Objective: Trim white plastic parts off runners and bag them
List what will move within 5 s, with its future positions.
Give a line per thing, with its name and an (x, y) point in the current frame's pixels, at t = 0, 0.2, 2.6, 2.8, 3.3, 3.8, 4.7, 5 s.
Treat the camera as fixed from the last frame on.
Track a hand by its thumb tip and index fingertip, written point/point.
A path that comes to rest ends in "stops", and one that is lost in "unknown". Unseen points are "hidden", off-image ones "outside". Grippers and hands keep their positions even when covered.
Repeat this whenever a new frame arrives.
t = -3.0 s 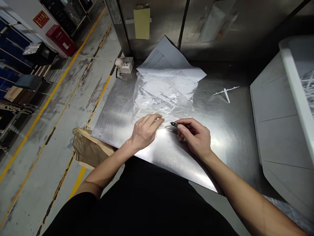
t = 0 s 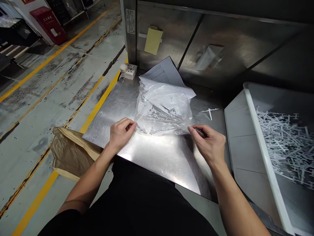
small metal clippers: (200, 132) (209, 128) (204, 126) hidden hidden hidden (183, 149) (173, 140)
clear plastic bag of white parts: (164, 109) (168, 106) (170, 111) stops
white plastic runner with parts: hidden hidden hidden hidden hidden outside (163, 144) (164, 141)
right hand: (189, 127)/(190, 129) (196, 122)/(197, 124) (201, 120)/(199, 120) unknown

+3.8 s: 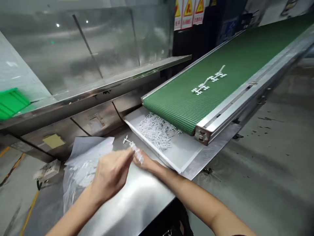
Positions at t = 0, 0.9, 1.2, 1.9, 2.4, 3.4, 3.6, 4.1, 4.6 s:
small metal clippers: hidden (115, 193) (113, 191) (111, 194) (110, 194) (109, 194) (108, 199) stops
white plastic runner with parts: (137, 153) (109, 205) (106, 203) (110, 203) (110, 203) (112, 203) (113, 206) stops
left hand: (129, 158)/(134, 155) (103, 210)/(108, 210) (102, 209)/(106, 208) (106, 207)/(107, 208) (105, 206)/(107, 209) (108, 206)/(109, 207) (107, 206)/(109, 208) stops
right hand: (128, 153)/(125, 153) (118, 196)/(110, 192) (111, 193)/(115, 193) (110, 196)/(111, 195) (111, 196)/(110, 195) (110, 195)/(111, 197) (109, 200)/(110, 200) (107, 202)/(109, 203) (108, 202)/(108, 202)

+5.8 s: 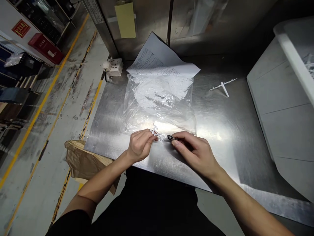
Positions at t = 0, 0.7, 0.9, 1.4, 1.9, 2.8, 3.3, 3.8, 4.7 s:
white plastic runner with parts: (158, 134) (160, 136) (161, 136) (162, 131) (162, 133) (167, 139) (168, 142) stops
left hand: (155, 135)/(157, 141) (158, 137)/(158, 143) (159, 137)/(160, 138) (157, 135)/(161, 135) (157, 135)/(160, 136) (162, 140)/(163, 141) (163, 143)/(165, 143) stops

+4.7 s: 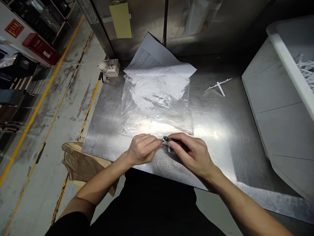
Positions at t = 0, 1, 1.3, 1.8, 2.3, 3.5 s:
white plastic runner with parts: (167, 144) (160, 136) stops
left hand: (162, 143)/(163, 144) (155, 137)/(159, 139) stops

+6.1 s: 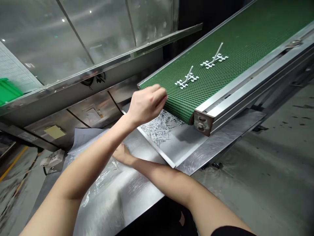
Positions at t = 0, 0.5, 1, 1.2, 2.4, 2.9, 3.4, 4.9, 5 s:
small metal clippers: hidden hidden (105, 142) (96, 161) (95, 177) (93, 183) (93, 183) (92, 187) (92, 186)
white plastic runner with parts: (187, 80) (190, 69) (96, 166) (85, 188) (100, 189) stops
left hand: (166, 95)/(164, 99) (178, 76)/(175, 86) (83, 172)/(89, 171) (82, 193)/(84, 196) (93, 192)/(96, 196) (93, 193)/(98, 194) (92, 194)/(97, 195) (93, 193)/(98, 193) (94, 192)/(98, 193)

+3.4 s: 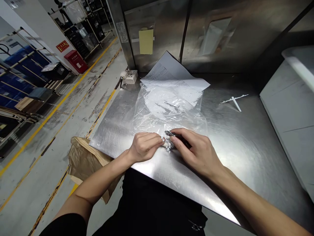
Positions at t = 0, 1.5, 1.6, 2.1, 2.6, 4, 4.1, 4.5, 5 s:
white plastic runner with parts: (167, 143) (167, 143) (167, 142) (166, 135) (161, 134) (166, 138) (167, 139) (168, 142) (169, 140)
left hand: (163, 142)/(164, 144) (163, 141)/(164, 142) (164, 141)/(164, 143) (160, 137)/(164, 138) (156, 134)/(158, 139) (159, 137)/(160, 142) (160, 138)/(161, 143) (162, 141)/(161, 145) (164, 141)/(164, 143)

